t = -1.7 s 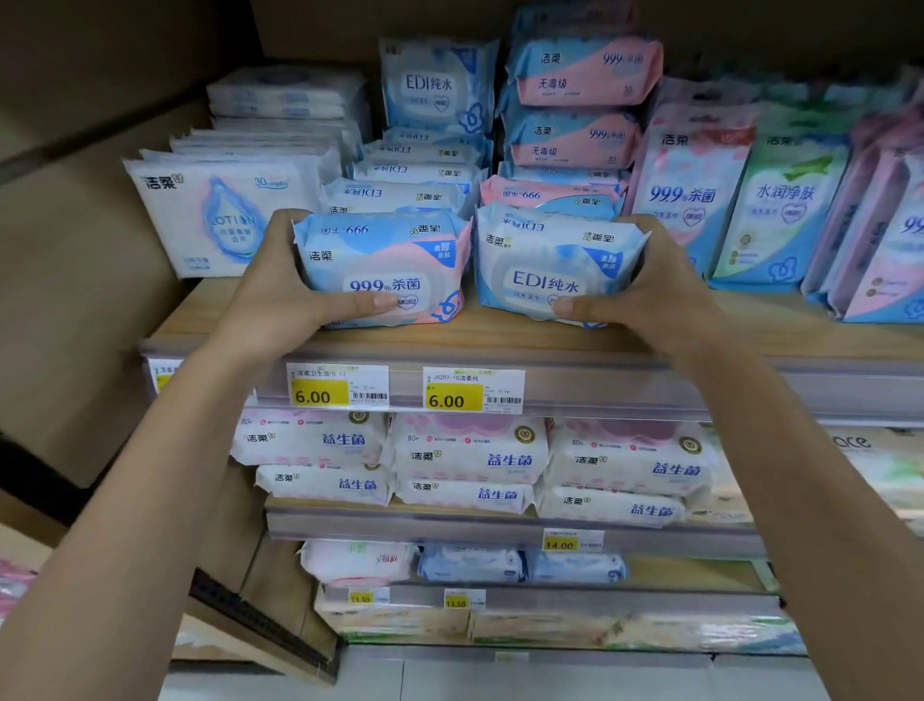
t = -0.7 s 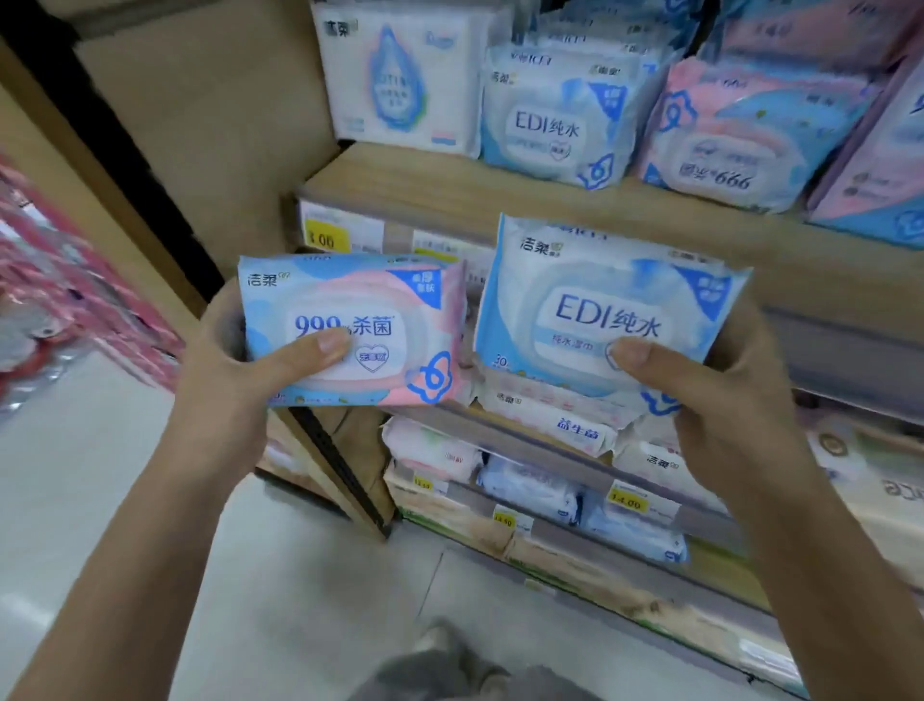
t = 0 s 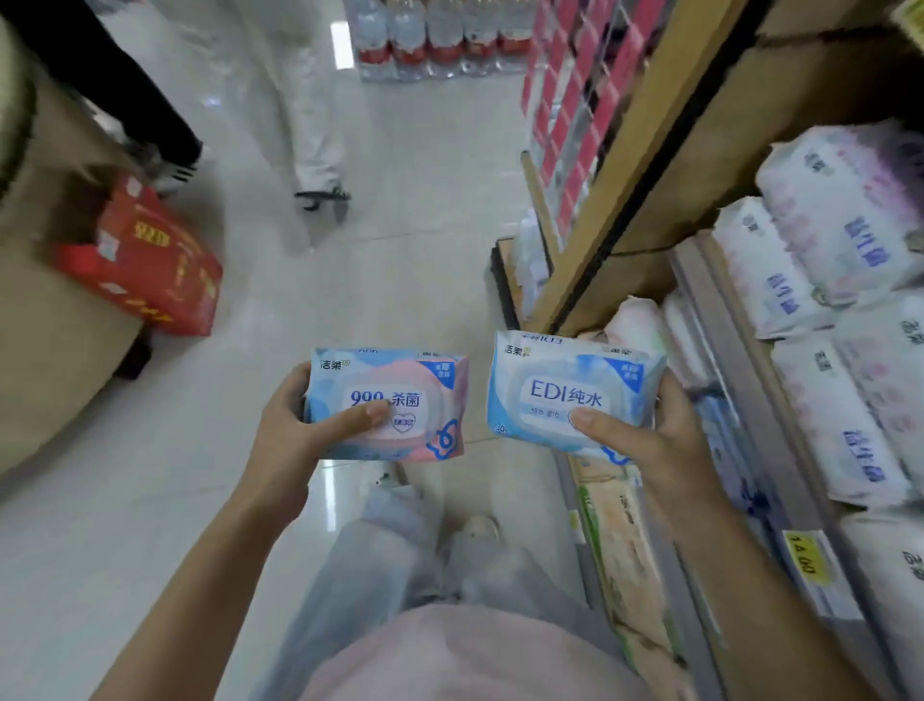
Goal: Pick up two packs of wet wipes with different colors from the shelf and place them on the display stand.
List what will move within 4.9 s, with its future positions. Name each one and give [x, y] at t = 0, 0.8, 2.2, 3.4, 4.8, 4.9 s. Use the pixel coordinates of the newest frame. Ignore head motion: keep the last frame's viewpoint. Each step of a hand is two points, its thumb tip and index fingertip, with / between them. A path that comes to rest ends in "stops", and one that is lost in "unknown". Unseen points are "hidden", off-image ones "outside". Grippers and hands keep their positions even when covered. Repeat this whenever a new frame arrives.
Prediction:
wide pink and blue 99.9% wet wipes pack: [387, 405] outside outside outside outside outside
wide blue EDI wet wipes pack: [573, 396] outside outside outside outside outside
left hand: [381, 420]/[366, 370] outside outside outside outside outside
right hand: [576, 421]/[597, 371] outside outside outside outside outside

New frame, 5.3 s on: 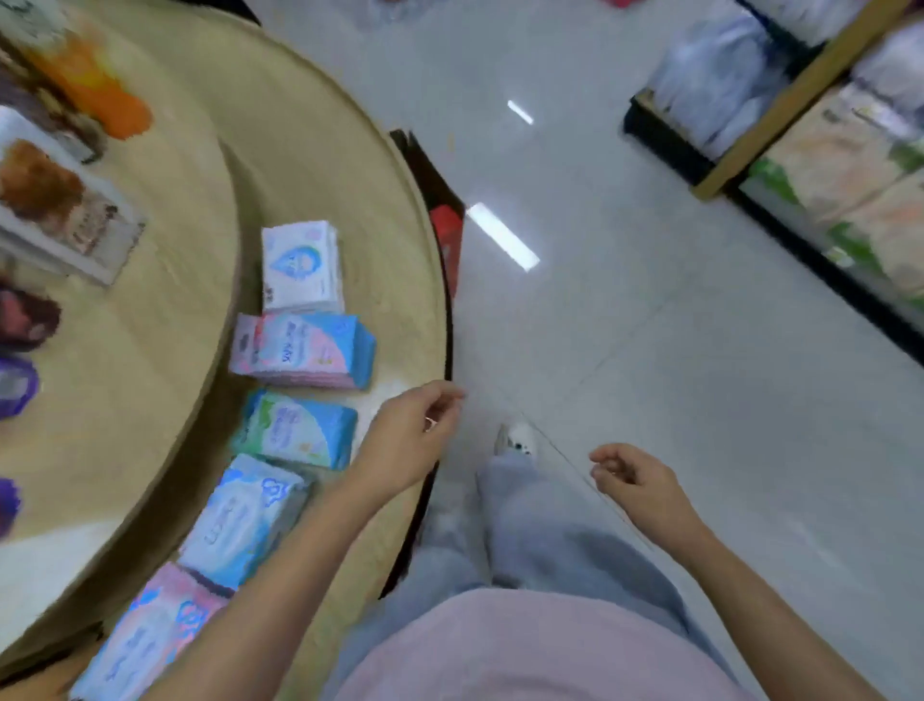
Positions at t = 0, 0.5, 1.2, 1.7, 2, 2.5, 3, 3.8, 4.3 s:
left hand: [463, 404]/[475, 394] [700, 280]/[711, 277] [864, 113]/[884, 110] outside outside outside outside outside outside
right hand: [601, 478]/[593, 466] [769, 438]/[765, 426] outside outside outside outside outside outside outside

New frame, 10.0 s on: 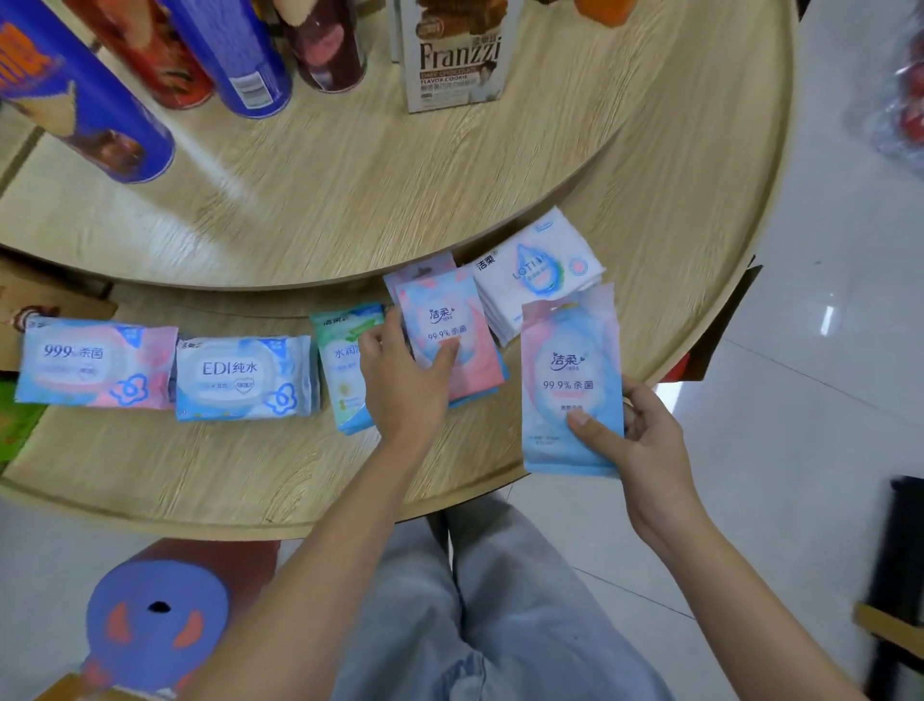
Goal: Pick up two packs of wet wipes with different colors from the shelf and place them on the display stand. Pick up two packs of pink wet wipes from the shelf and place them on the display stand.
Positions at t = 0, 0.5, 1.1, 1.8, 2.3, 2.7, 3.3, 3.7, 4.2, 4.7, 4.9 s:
slim blue wet wipes pack with bubble design: [572, 383] [611, 372] [541, 375] [549, 380] [549, 380] hidden hidden hidden hidden hidden hidden
left hand: [453, 339]/[403, 308] [572, 411]/[571, 387] [552, 421]/[522, 382] [575, 450]/[586, 442] [784, 642]/[794, 645] outside outside outside unknown
right hand: [572, 416]/[589, 378] [613, 405]/[618, 363] [551, 392]/[556, 375] [697, 443]/[692, 427] outside outside outside outside outside unknown

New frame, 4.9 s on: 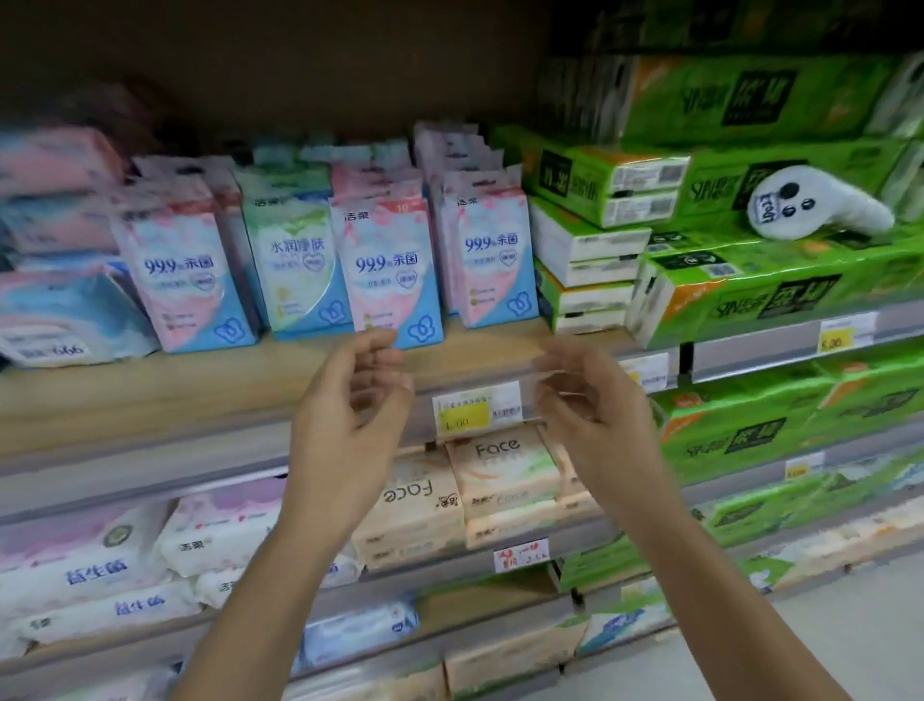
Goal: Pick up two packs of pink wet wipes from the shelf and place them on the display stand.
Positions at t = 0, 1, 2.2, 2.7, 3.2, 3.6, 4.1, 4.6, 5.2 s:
pink and blue 99.9% hanging wipes pack: [390, 272] [388, 275] [374, 284] [394, 273] [408, 242] stops
pink and blue 99.9% hanging wipes pack: [494, 256] [492, 244] [494, 255] [500, 264] [406, 298] [383, 302] [388, 303] [381, 286] [233, 695]
pink and blue 99.9% hanging wipes pack: hidden hidden hidden hidden [473, 221] [474, 239] [470, 242] [510, 217] [392, 542]
left hand: [404, 377]/[403, 338] [407, 298]/[342, 260] [380, 293]/[325, 272] [402, 288]/[336, 247] [395, 323]/[397, 292] [371, 316]/[376, 297] [376, 311]/[381, 297] [367, 302]/[372, 282] outside/[219, 693]
right hand: [535, 389]/[532, 352] [461, 289]/[517, 225] [470, 299]/[528, 231] [470, 311]/[525, 244] [412, 324]/[427, 265] [461, 295]/[492, 257] [469, 283]/[507, 261] [502, 261]/[528, 235] [436, 553]/[398, 512]

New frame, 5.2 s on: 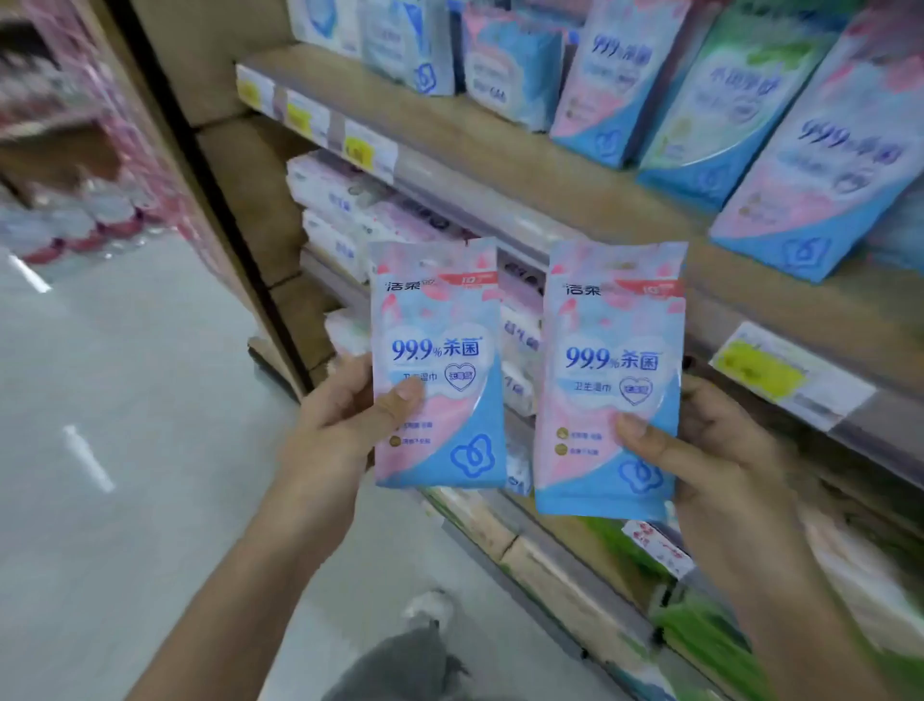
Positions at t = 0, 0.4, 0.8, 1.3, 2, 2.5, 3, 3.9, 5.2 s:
pink and blue 99.9% hanging wipes pack: [439, 366] outside outside hidden hidden hidden hidden hidden hidden
pink and blue 99.9% hanging wipes pack: [608, 380] [115, 627] hidden hidden hidden hidden hidden hidden hidden
left hand: [419, 396]/[432, 361] outside outside unknown
right hand: [625, 432]/[618, 379] [200, 622]/[217, 536] outside unknown

